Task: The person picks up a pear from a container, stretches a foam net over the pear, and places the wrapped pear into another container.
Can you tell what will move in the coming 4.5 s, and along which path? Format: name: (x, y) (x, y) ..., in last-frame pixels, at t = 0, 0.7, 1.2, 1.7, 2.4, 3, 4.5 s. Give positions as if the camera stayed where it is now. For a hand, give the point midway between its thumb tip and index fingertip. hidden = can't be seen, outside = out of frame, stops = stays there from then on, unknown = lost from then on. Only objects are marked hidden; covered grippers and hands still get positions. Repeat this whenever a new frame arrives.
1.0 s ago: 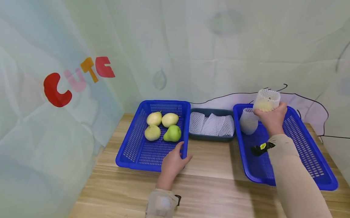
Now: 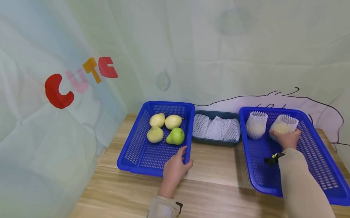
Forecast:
round yellow-green pear: (155, 135) (155, 135) (155, 135) (155, 135) (156, 136) (156, 127) (205, 129)
left hand: (183, 152) (183, 151) (183, 152) (145, 121) (150, 133) (151, 124) (199, 126)
right hand: (275, 129) (276, 127) (237, 139) (236, 144) stops

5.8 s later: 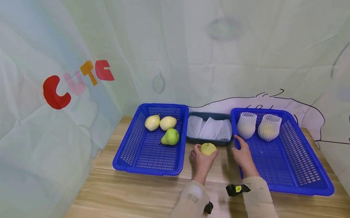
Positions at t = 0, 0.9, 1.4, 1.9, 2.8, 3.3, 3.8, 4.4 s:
white foam net sleeve: (225, 130) (225, 130) (225, 130) (225, 130) (222, 133) (223, 117) (219, 110) (202, 125)
left hand: (202, 148) (200, 137) (178, 141) (178, 144) (178, 145) (178, 145) (180, 139) (193, 129)
right hand: (228, 141) (228, 142) (228, 142) (206, 119) (215, 121) (214, 107) (219, 105) (202, 130)

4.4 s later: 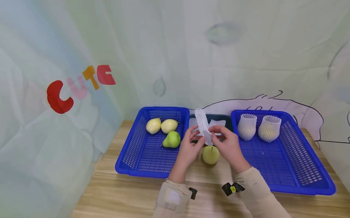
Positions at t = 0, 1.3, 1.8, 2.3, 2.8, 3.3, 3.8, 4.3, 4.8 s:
round yellow-green pear: (211, 154) (211, 154) (211, 154) (211, 154) (211, 154) (214, 144) (218, 135) (220, 135) (258, 139)
white foam net sleeve: (203, 126) (208, 122) (210, 139) (210, 150) (211, 153) (215, 142) (221, 133) (221, 133) (259, 135)
left hand: (195, 131) (180, 133) (191, 138) (192, 149) (192, 152) (196, 147) (199, 136) (202, 139) (174, 146)
right hand: (203, 131) (220, 129) (217, 132) (214, 146) (214, 152) (205, 146) (210, 136) (214, 134) (245, 135)

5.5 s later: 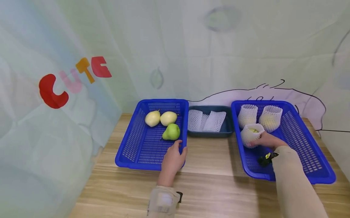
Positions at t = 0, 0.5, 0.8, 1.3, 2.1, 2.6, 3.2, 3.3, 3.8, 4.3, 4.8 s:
pale yellow pear: (153, 119) (153, 119) (153, 119) (155, 118) (153, 114) (162, 119) (191, 125) (196, 127) (212, 141) (213, 146) (213, 148)
left hand: (178, 143) (172, 134) (150, 112) (151, 117) (149, 110) (158, 116) (186, 122) (191, 124) (207, 138) (208, 143) (203, 137)
right hand: (242, 136) (225, 139) (227, 140) stops

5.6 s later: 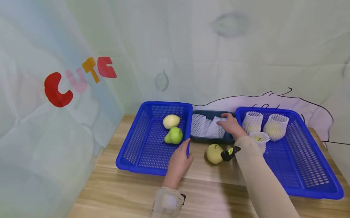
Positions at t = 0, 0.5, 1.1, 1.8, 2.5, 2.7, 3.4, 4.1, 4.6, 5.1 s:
pale yellow pear: (215, 154) (215, 154) (215, 154) (215, 154) (215, 154) (215, 154) (216, 155) (223, 138) (224, 138) (299, 131)
white foam net sleeve: (217, 127) (217, 117) (213, 130) (214, 128) (214, 146) (214, 149) (216, 151) (226, 133) (226, 134) (303, 128)
left hand: (184, 145) (185, 145) (205, 135) (188, 133) (198, 143) (199, 146) (199, 147) (204, 139) (205, 142) (174, 139)
right hand: (214, 121) (211, 118) (210, 132) (228, 131) (218, 141) (217, 145) (211, 151) (217, 136) (218, 136) (289, 130)

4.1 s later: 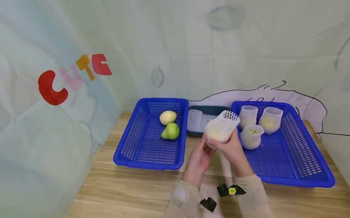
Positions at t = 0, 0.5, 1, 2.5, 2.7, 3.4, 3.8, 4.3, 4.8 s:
pale yellow pear: (218, 132) (218, 132) (292, 123) (275, 138) stops
pale yellow pear: (168, 117) (168, 117) (168, 117) (168, 117) (168, 117) (169, 118) (164, 119) (170, 109) (172, 117)
white foam net sleeve: (221, 128) (221, 128) (296, 120) (277, 136) stops
left hand: (200, 134) (200, 136) (170, 135) (161, 112) (157, 101) (165, 116) (161, 116) (165, 107) (168, 115)
right hand: (212, 130) (214, 130) (283, 123) (227, 138) stops

